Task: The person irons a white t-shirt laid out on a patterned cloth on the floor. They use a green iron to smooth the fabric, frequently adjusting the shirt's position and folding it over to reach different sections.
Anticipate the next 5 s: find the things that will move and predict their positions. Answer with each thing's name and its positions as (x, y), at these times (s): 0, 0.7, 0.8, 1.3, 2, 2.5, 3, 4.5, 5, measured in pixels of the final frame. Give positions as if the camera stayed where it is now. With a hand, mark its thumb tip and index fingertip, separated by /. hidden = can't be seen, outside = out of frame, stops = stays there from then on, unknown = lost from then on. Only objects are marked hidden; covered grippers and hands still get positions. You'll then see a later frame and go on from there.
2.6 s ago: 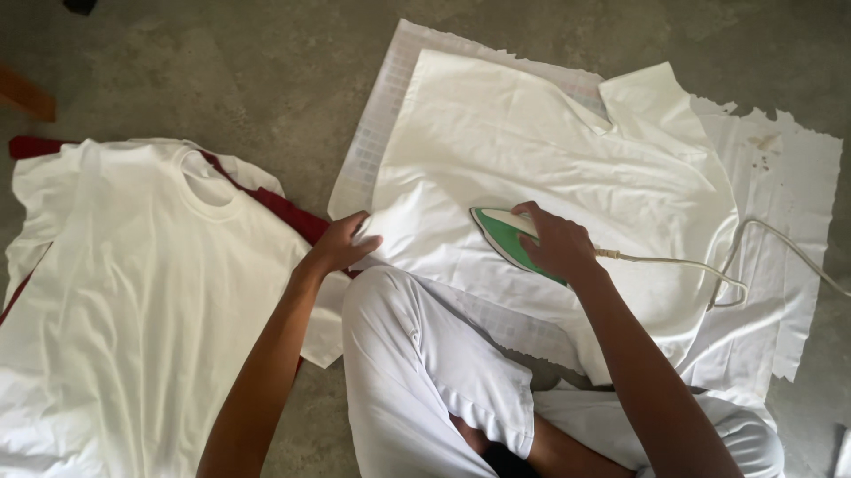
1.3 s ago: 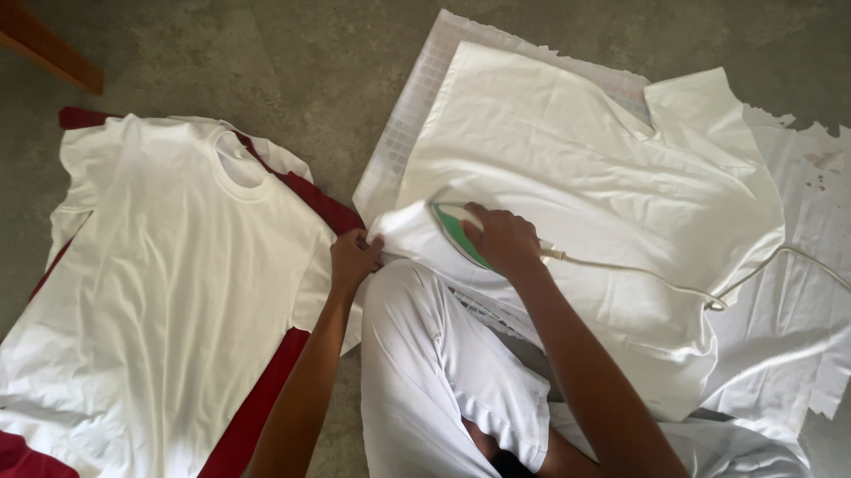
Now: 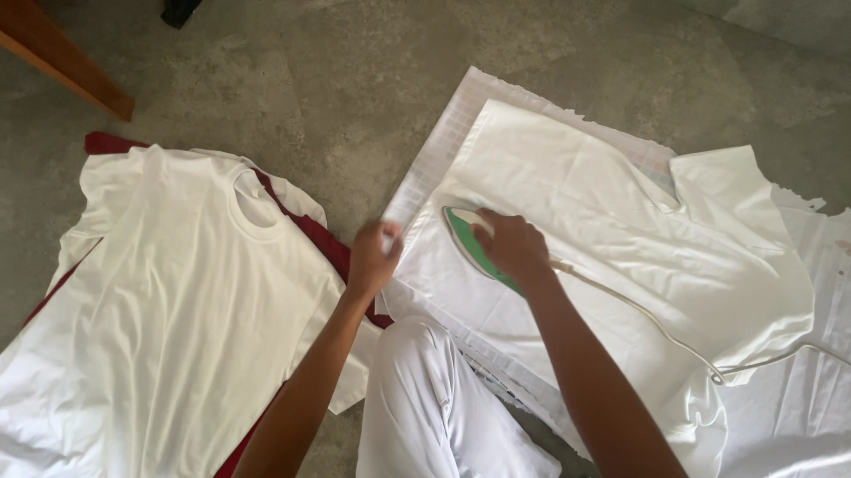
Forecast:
green and white iron: (484, 244) (522, 309) (580, 327) (793, 410) (809, 418) (665, 389) (637, 403) (716, 394) (608, 342)
white t-shirt: (612, 259) (591, 261) (581, 258) (611, 288) (611, 288) (597, 279) (605, 279) (593, 275) (601, 275)
left hand: (399, 237)/(398, 232) (385, 279)/(384, 273) (384, 278)/(383, 271) (555, 325)/(563, 307) outside (528, 346)/(507, 278) (536, 360)/(498, 273) stops
right hand: (473, 225)/(477, 212) (510, 303)/(508, 285) (571, 320)/(570, 298) (787, 399)/(780, 370) (815, 402)/(811, 376) (651, 388)/(669, 374) (607, 395)/(632, 398) (711, 347)/(733, 383) (614, 341)/(602, 306)

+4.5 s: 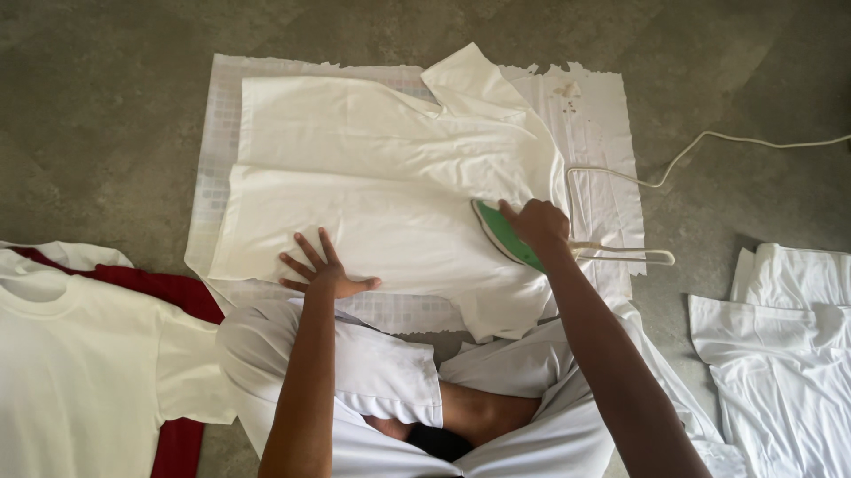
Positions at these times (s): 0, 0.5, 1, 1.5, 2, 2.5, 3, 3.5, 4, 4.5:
green and white iron: (516, 236) (425, 239) (450, 231) (486, 203) (473, 188) (444, 182) (423, 177) (528, 173) (582, 186) (565, 181)
left hand: (382, 283)/(320, 229) (385, 283)/(321, 230) (372, 288)/(322, 245) (317, 219)/(300, 180) (311, 235)/(272, 173) (314, 236)/(270, 170) (313, 237)/(271, 170) (313, 234)/(271, 169) (343, 177)/(335, 148) (437, 118)/(434, 119)
right hand: (492, 203)/(526, 223) (427, 235)/(408, 213) (452, 224)/(435, 201) (487, 192)/(482, 166) (476, 181)/(460, 158) (437, 176)/(427, 160) (414, 166)/(408, 148) (526, 149)/(529, 136) (591, 169)/(595, 156) (583, 175)/(595, 160)

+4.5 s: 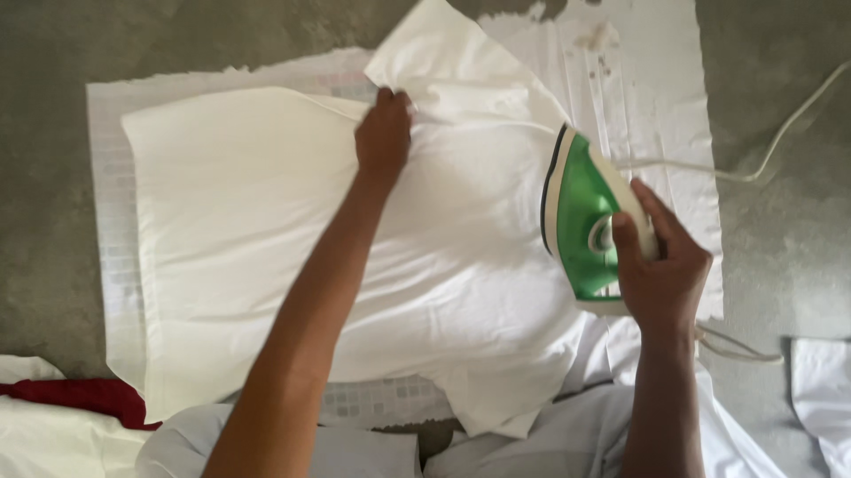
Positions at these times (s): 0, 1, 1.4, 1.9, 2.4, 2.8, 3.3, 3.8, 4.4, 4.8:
green and white iron: (592, 223) (642, 224) (628, 279) (520, 299) (500, 289) (499, 295) (485, 316) (488, 322) (487, 340) (519, 327)
white t-shirt: (366, 232) (380, 159) (373, 162) (371, 161) (355, 156) (355, 156) (353, 157) (347, 164) stops
left hand: (408, 111)/(404, 113) (505, 363)/(510, 330) (511, 352)/(517, 344) (448, 344)/(456, 338) (434, 351)/(429, 322) (449, 374)/(449, 335) (446, 387)/(444, 342) (431, 392)/(411, 348) (425, 384)/(393, 341) (428, 387)/(402, 342)
right hand: (621, 217)/(643, 186) (667, 221)/(690, 191) (637, 271)/(661, 229) (492, 290)/(522, 272) (465, 283)/(514, 274) (460, 281)/(509, 276) (451, 322)/(490, 295) (455, 335)/(495, 307) (464, 361)/(498, 321) (489, 339)/(527, 312)

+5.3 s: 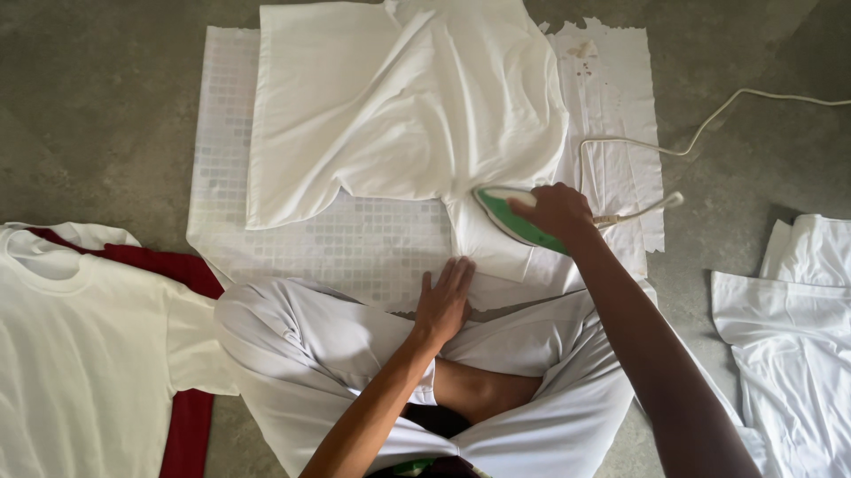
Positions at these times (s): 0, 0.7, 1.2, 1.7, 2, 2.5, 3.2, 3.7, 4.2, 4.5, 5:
green and white iron: (525, 216) (495, 208) (500, 211) (515, 205) (506, 221) (497, 233) (530, 214) (582, 169) (499, 137) (511, 132) (513, 159)
left hand: (464, 304)/(473, 265) (468, 301)/(472, 265) (467, 302)/(471, 265) (467, 301)/(471, 266) (469, 304)/(471, 267) (463, 296)/(471, 268) (461, 289)/(469, 267) (497, 273)/(512, 248) (516, 294)/(526, 292) (379, 199)/(376, 184) (310, 210)/(308, 198)
right hand: (500, 201)/(533, 209) (477, 216)/(498, 200) (475, 215)/(504, 206) (494, 197)/(522, 200) (483, 205)/(514, 215) (473, 213)/(507, 226) (523, 175)/(549, 199) (573, 138)/(593, 169) (479, 136)/(516, 135) (490, 118)/(517, 113) (511, 156)/(519, 134)

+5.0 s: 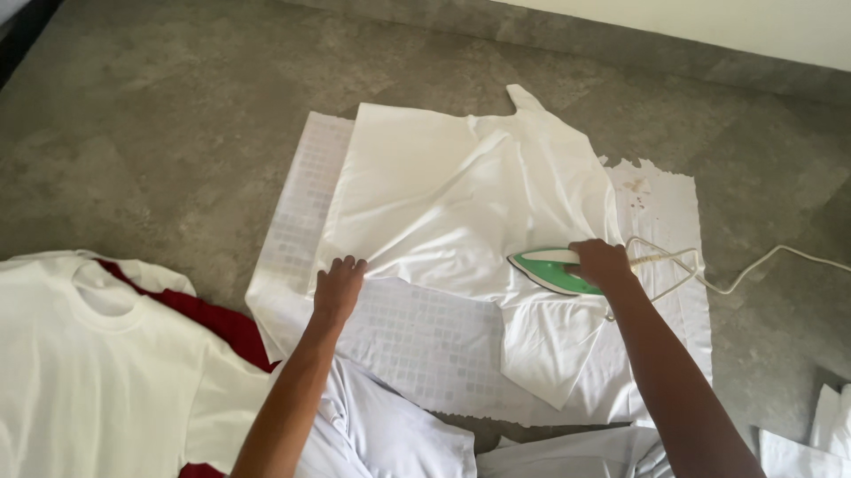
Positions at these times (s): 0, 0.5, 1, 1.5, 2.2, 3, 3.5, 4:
green and white iron: (560, 270) (590, 271) (598, 257) (587, 258) (521, 269) (439, 277) (522, 270) (488, 301)
white t-shirt: (472, 210) (471, 216) (476, 219) (483, 235) (471, 235) (462, 240) (465, 236) (460, 233)
left hand: (359, 285)/(360, 273) (376, 294)/(377, 275) (526, 364)/(529, 360) (560, 412)/(565, 405) (343, 281)/(316, 269) (299, 280)/(287, 282) (276, 285)/(275, 284) (259, 274)/(253, 269)
right hand: (559, 266)/(567, 247) (595, 268)/(598, 252) (604, 257)/(612, 241) (597, 259)/(601, 239) (526, 267)/(530, 248) (433, 282)/(443, 263) (507, 259)/(530, 259) (474, 303)/(494, 292)

